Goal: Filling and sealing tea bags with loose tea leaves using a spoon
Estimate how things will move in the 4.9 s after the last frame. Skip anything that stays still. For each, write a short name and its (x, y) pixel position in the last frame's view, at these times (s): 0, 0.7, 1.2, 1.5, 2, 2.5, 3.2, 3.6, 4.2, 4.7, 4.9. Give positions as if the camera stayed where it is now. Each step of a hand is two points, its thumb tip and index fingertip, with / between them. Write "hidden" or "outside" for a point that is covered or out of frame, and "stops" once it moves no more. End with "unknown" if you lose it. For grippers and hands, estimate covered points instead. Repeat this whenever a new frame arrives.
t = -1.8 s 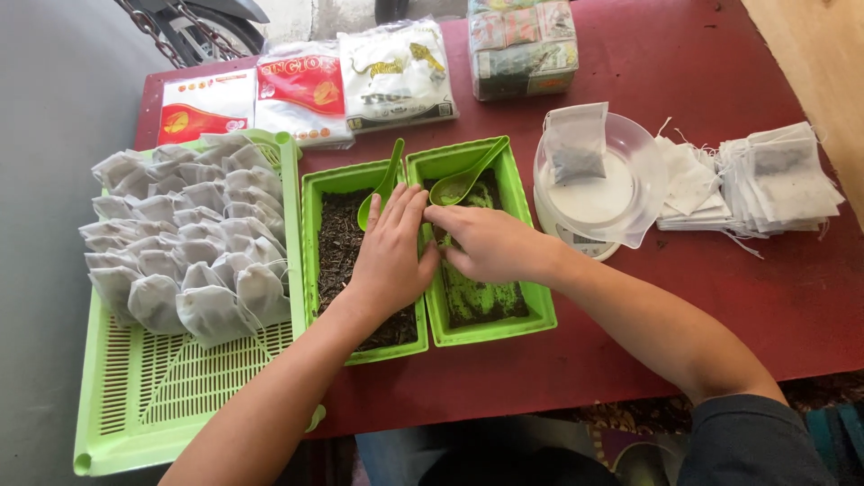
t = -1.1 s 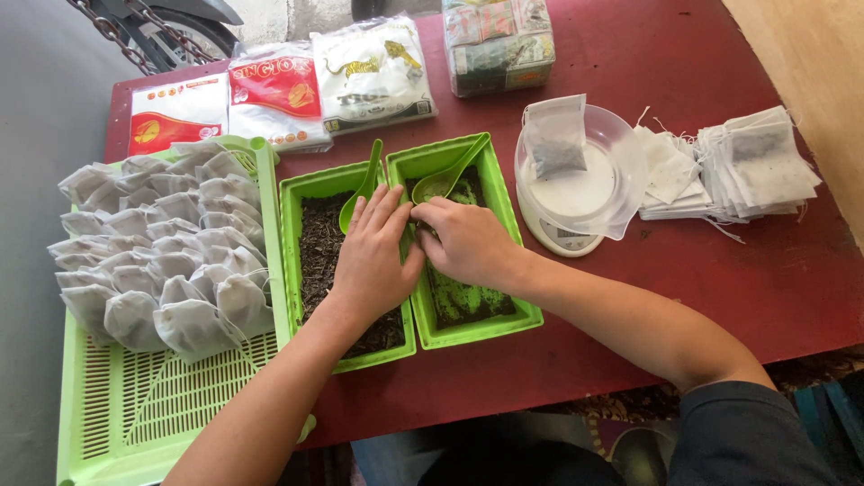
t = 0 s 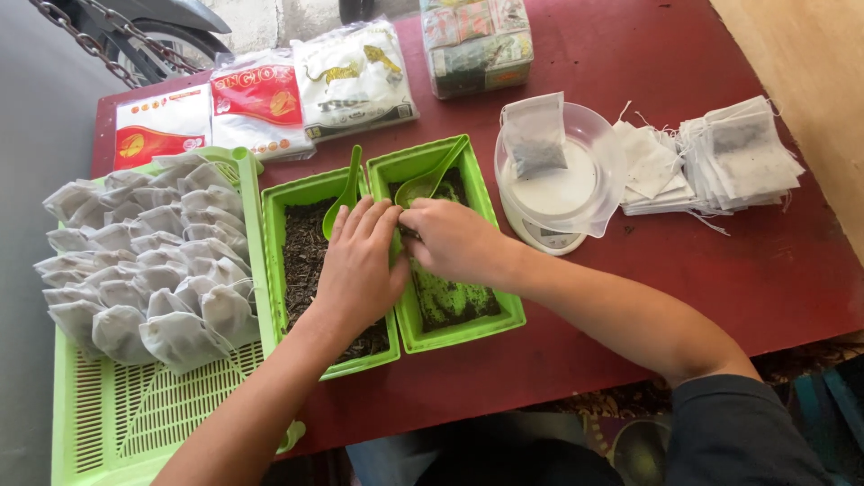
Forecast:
filled white drawstring tea bag: (535, 136) (526, 128) (536, 137) (537, 142) (514, 157) (364, 213) (366, 236) (350, 230) (361, 242) stops
left hand: (403, 260)/(399, 212) (533, 166)/(542, 124) (527, 127)/(534, 61) (534, 114)/(542, 72) (498, 138)/(480, 91) (377, 245)/(345, 206) (335, 228)/(340, 220) (314, 222)/(319, 219) (344, 221)/(337, 216) stops
right hand: (408, 239)/(403, 234) (543, 144)/(538, 146) (560, 107)/(554, 98) (556, 104)/(555, 97) (524, 135)/(524, 128) (340, 206)/(344, 201) (349, 225)/(328, 206) (345, 203)/(343, 212) (344, 215)/(344, 219) (333, 215)/(335, 219) (338, 211)/(342, 219)

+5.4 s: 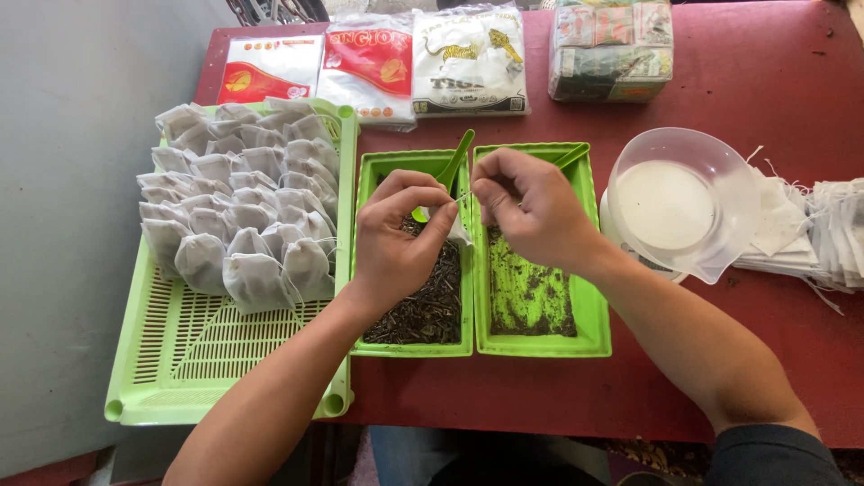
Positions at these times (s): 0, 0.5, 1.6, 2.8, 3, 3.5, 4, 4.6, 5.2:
filled white drawstring tea bag: (456, 232) (446, 244) (456, 244) (440, 216) (446, 203) (432, 192) (454, 202) (455, 198) (361, 216)
left hand: (455, 202)/(454, 206) (444, 194)/(442, 201) (462, 205)/(461, 214) (425, 174)/(429, 154) (432, 184)/(410, 145) (446, 202)/(417, 160) (455, 215)/(434, 158) (451, 212)/(449, 187) (349, 227)/(337, 177)
right hand: (472, 180)/(470, 200) (463, 189)/(459, 198) (465, 187)/(471, 209) (450, 243)/(451, 248) (455, 229)/(452, 231) (456, 254)/(442, 199) (476, 224)/(478, 210) (470, 213)/(462, 194) (350, 218)/(358, 207)

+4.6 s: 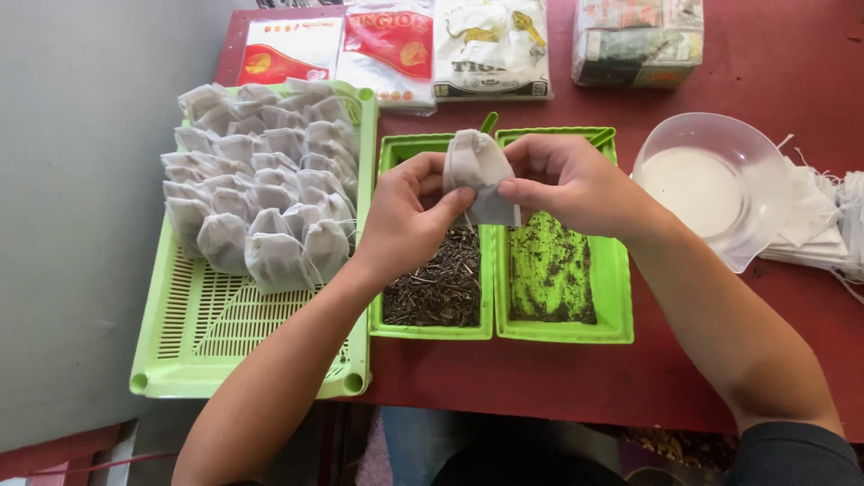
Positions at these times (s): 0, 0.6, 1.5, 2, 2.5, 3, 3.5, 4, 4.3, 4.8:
filled white drawstring tea bag: (479, 178) (396, 186) (236, 255) (249, 263) (248, 256) (254, 245) (254, 242) (260, 243) (261, 240) (256, 235)
left hand: (475, 192)/(473, 168) (375, 203)/(364, 153) (234, 286)/(230, 264) (229, 264)/(220, 245) (258, 289)/(250, 285) (255, 281)/(254, 277) (251, 275)/(250, 269) (261, 275)/(255, 271) (262, 280)/(257, 271) (263, 282)/(262, 273)
right hand: (494, 193)/(486, 174) (377, 194)/(384, 183) (232, 253)/(241, 241) (248, 256)/(248, 248) (244, 264)/(240, 247) (250, 262)/(231, 232) (250, 268)/(225, 232) (271, 305)/(279, 304) (288, 292)/(289, 297) (285, 283)/(283, 282)

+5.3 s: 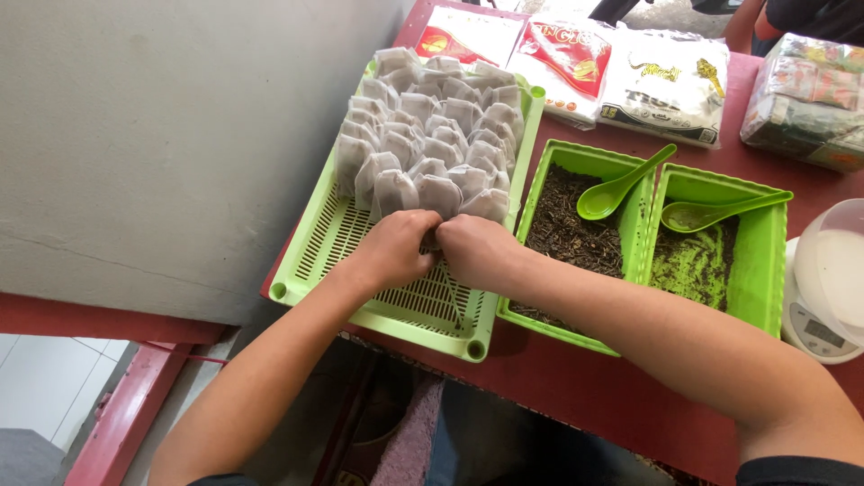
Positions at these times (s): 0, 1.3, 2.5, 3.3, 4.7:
left hand: (436, 253)/(430, 243) (422, 272)/(416, 254) (729, 271)/(782, 211) outside outside
right hand: (452, 252)/(458, 256) (434, 266)/(433, 251) (762, 243)/(754, 236) outside outside

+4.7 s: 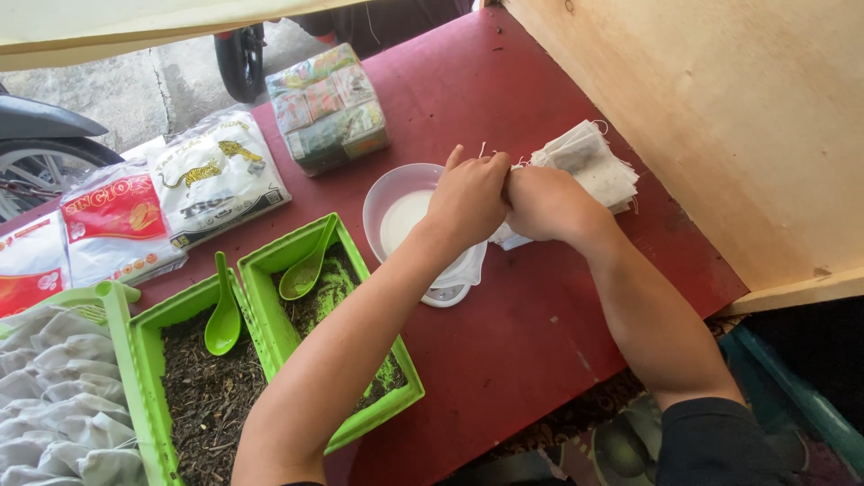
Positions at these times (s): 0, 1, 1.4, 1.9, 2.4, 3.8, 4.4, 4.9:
empty white drawstring tea bag: hidden (510, 190) (338, 234) (210, 340) (194, 364) (196, 373) (207, 375) (200, 372)
left hand: (492, 201)/(500, 177) (531, 172)/(514, 154) (327, 225)/(323, 207) (206, 335)/(201, 328) (194, 357)/(203, 363) (186, 359)/(189, 356) (227, 356)/(206, 358) (178, 359)/(182, 362)
right hand: (509, 212)/(515, 212) (521, 170)/(519, 176) (366, 205)/(368, 202) (220, 313)/(219, 309) (209, 343)/(184, 333) (219, 351)/(201, 348) (207, 371)/(198, 358) (220, 375)/(225, 373)

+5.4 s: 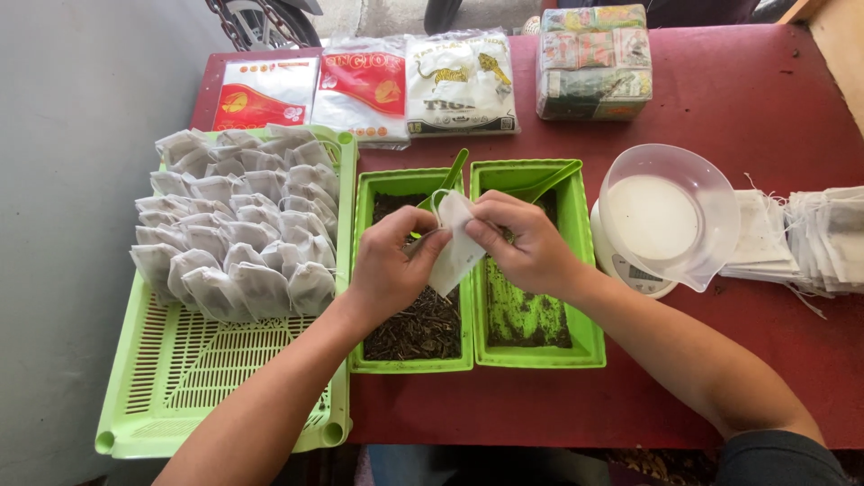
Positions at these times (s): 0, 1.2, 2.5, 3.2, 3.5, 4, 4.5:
empty white drawstring tea bag: (455, 243) (453, 233) (452, 247) (466, 240) (468, 228) (452, 232) (446, 243)
left hand: (449, 231)/(438, 233) (444, 227)/(460, 215) (434, 220)/(457, 221) (450, 231)/(467, 222) (457, 236)/(465, 227) (482, 267)/(443, 187) (468, 265)/(448, 229)
right hand: (469, 221)/(459, 234) (459, 240)/(459, 242) (455, 252)/(464, 256) (456, 261)/(476, 266) (460, 246)/(489, 257) (448, 271)/(466, 260) (448, 308)/(439, 252)

